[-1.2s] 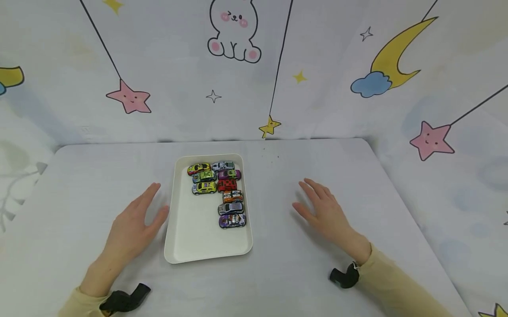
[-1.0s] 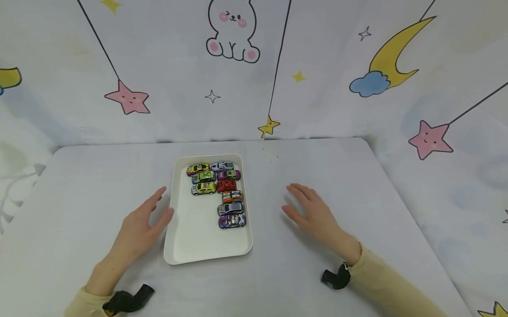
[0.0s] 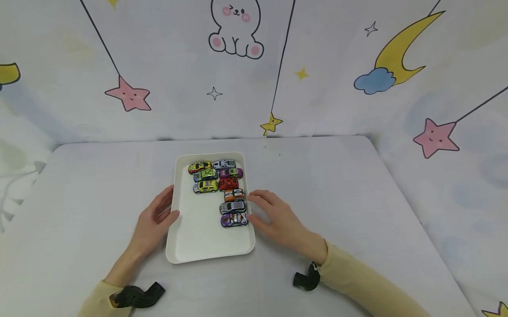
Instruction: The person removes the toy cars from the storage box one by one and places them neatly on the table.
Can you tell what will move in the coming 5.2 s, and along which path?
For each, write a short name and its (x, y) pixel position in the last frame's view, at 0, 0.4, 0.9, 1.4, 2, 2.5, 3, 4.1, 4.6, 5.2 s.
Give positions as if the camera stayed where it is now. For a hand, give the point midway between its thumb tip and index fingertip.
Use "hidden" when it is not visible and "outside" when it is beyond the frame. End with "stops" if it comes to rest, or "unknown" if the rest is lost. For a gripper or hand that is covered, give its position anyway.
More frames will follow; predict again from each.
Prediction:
purple and white toy car: (234, 220) (234, 220) (234, 220) (234, 222) (234, 225) (233, 226) (232, 225) (235, 207) (246, 195) (255, 187)
right hand: (248, 209) (240, 218) (238, 221) (240, 223) (240, 226) (239, 228) (237, 226) (242, 207) (252, 194) (261, 186)

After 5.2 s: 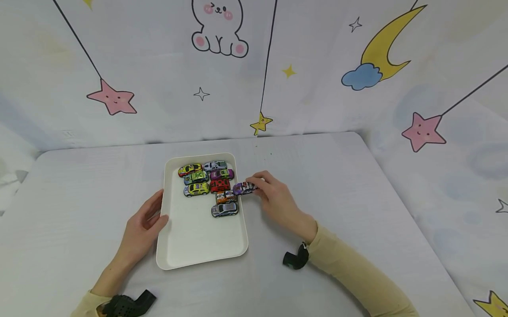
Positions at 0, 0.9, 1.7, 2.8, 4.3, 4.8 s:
purple and white toy car: (245, 188) (261, 176) (267, 171) stops
right hand: (252, 186) (267, 174) (273, 170) (275, 167) (253, 182) (235, 202)

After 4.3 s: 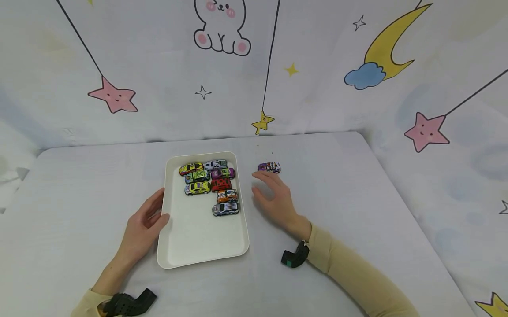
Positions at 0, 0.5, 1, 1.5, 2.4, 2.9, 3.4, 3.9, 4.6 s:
silver toy car: (225, 209) (225, 209) (224, 209) (224, 212) (224, 217) (222, 218) (218, 217) (216, 215) (220, 205)
right hand: (254, 182) (237, 202) (223, 211) (225, 214) (226, 218) (225, 218) (222, 218) (220, 216) (225, 209)

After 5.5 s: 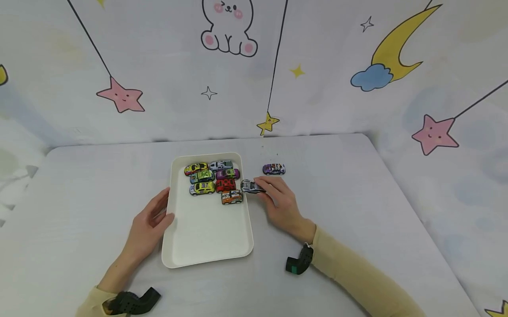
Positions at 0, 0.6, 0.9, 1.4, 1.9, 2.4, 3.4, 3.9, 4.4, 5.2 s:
silver toy car: (252, 187) (268, 181) (272, 180) stops
right hand: (258, 187) (274, 180) (278, 179) (278, 179) (278, 179) (279, 178) stops

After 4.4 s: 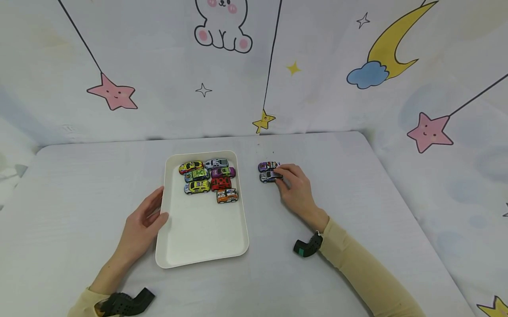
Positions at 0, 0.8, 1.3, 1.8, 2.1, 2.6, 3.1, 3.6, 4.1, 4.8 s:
right hand: (277, 175) (277, 174) (261, 184) (233, 195) (223, 195) (223, 198) (224, 199) (224, 199) (226, 199) (222, 203)

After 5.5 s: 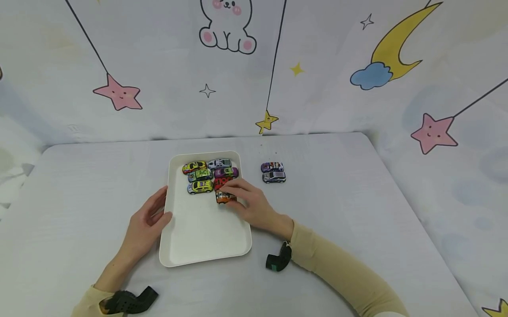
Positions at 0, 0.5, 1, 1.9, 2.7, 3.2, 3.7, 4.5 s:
orange and white toy car: (226, 196) (231, 192) (250, 188) (272, 188) stops
right hand: (223, 198) (230, 195) (249, 191) (273, 191) stops

